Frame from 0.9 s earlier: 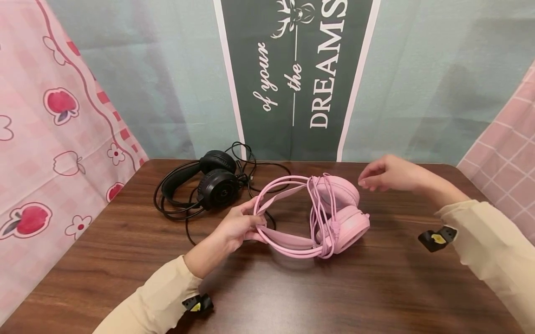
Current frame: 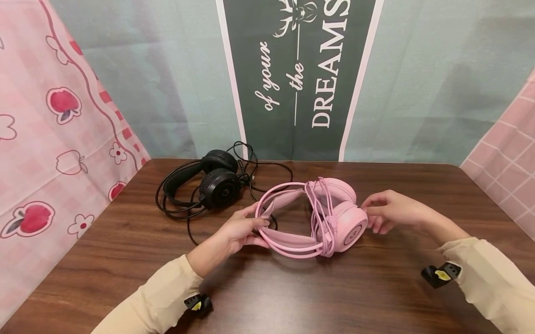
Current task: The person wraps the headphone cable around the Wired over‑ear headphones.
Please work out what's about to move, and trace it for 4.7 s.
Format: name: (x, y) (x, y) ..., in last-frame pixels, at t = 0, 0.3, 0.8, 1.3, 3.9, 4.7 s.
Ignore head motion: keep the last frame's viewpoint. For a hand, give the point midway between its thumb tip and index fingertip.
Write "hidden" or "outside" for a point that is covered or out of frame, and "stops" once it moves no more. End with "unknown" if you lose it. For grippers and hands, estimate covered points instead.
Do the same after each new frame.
pink over-ear headphones: (318, 218) (319, 218) (323, 213) (341, 204) (398, 177) (398, 177)
left hand: (272, 215) (271, 216) (273, 216) (270, 216) (180, 181) (161, 185)
right hand: (369, 216) (368, 215) (372, 209) (389, 196) unknown

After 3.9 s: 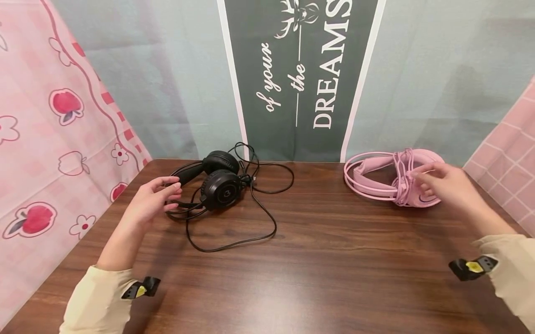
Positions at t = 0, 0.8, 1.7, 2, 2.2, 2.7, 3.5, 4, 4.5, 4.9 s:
black over-ear headphones: (206, 185) (206, 185) (206, 185) (206, 185) (206, 185) (204, 185) (212, 187) (228, 188) (243, 192) (262, 198)
left hand: (182, 181) (162, 185) (170, 197) (172, 197) (175, 200) (174, 204) (181, 208) (193, 206) (209, 209) (226, 217)

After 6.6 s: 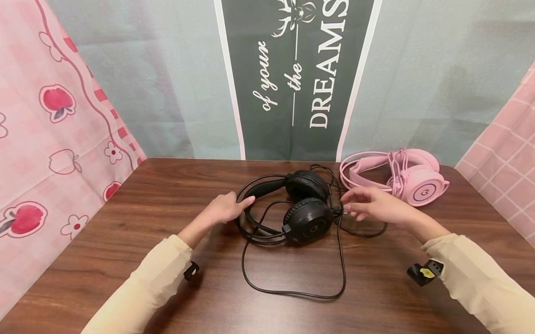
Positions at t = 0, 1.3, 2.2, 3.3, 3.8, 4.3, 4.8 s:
black over-ear headphones: (288, 207) (289, 207) (288, 208) (276, 185) (277, 187) (280, 194) (276, 206)
left hand: (249, 204) (247, 201) (245, 198) (225, 188) (224, 186) (225, 189) (224, 194)
right hand: (351, 207) (355, 201) (360, 196) (371, 190) (361, 188) (353, 194) (362, 184)

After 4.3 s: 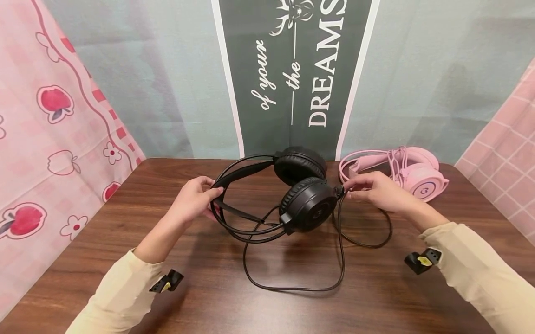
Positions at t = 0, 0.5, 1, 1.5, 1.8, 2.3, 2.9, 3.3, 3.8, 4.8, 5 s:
black over-ear headphones: (279, 193) (275, 205) (271, 205) (248, 187) (243, 184) (244, 186) (244, 186) (241, 184) (241, 183) (246, 188) (247, 189)
left hand: (224, 189) (223, 194) (219, 192) (199, 188) (193, 186) (195, 187) (196, 187) (193, 187) (193, 188) (197, 190) (198, 190)
right hand: (352, 193) (361, 183) (373, 179) (385, 191) (378, 195) (347, 231) (353, 201) (397, 160) (441, 145) (355, 206) (345, 220)

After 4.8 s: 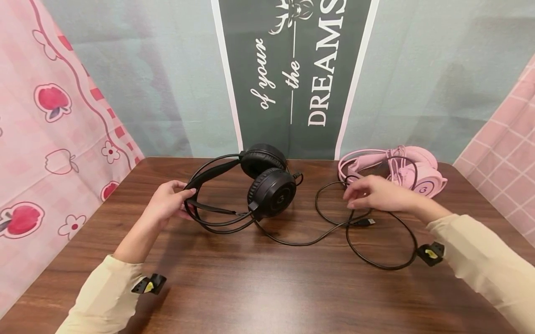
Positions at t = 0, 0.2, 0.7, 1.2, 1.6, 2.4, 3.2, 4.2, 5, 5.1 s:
black over-ear headphones: (246, 187) (247, 188) (244, 182) (223, 173) (218, 170) (242, 178) (251, 180) (261, 180) (281, 190) (284, 194)
left hand: (196, 190) (197, 189) (196, 187) (175, 183) (171, 183) (196, 186) (204, 185) (215, 184) (230, 187) (233, 189)
right hand: (354, 205) (344, 219) (337, 239) (355, 222) (363, 221) (340, 220) (336, 198) (330, 175) (328, 149) (330, 146)

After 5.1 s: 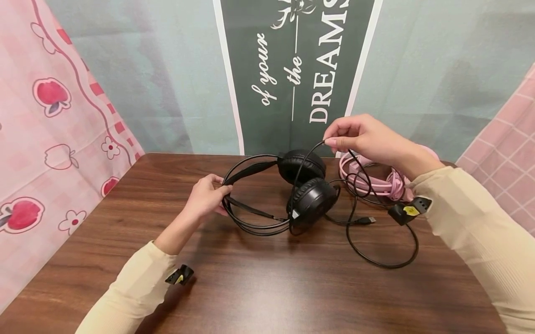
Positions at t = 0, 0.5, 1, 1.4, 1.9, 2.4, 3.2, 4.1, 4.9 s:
black over-ear headphones: (284, 192) (289, 205) (290, 217) (293, 227) (279, 209) (256, 176) (242, 156) (234, 153) (242, 155)
left hand: (233, 186) (238, 189) (244, 189) (249, 189) (229, 180) (207, 173) (195, 177) (188, 177) (199, 179)
right hand: (332, 144) (343, 148) (335, 159) (330, 164) (349, 168) (363, 174) (358, 177) (362, 176) (335, 200)

